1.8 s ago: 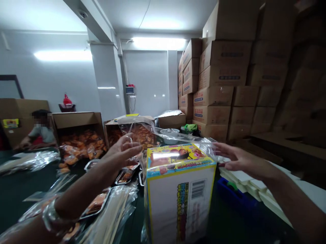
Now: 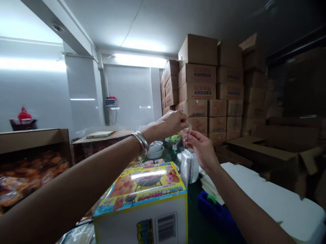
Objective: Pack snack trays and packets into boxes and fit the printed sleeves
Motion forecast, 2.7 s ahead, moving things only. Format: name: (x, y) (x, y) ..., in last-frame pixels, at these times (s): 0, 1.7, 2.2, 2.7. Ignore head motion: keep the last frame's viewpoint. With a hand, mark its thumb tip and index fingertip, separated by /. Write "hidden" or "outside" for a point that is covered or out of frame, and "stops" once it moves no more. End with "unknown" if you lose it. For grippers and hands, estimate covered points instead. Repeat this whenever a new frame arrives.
clear plastic wrapping bag: (163, 156) (155, 165) (147, 167) (135, 179)
right hand: (189, 134)/(188, 133) (188, 139)/(191, 136) (185, 147)/(183, 139) unknown

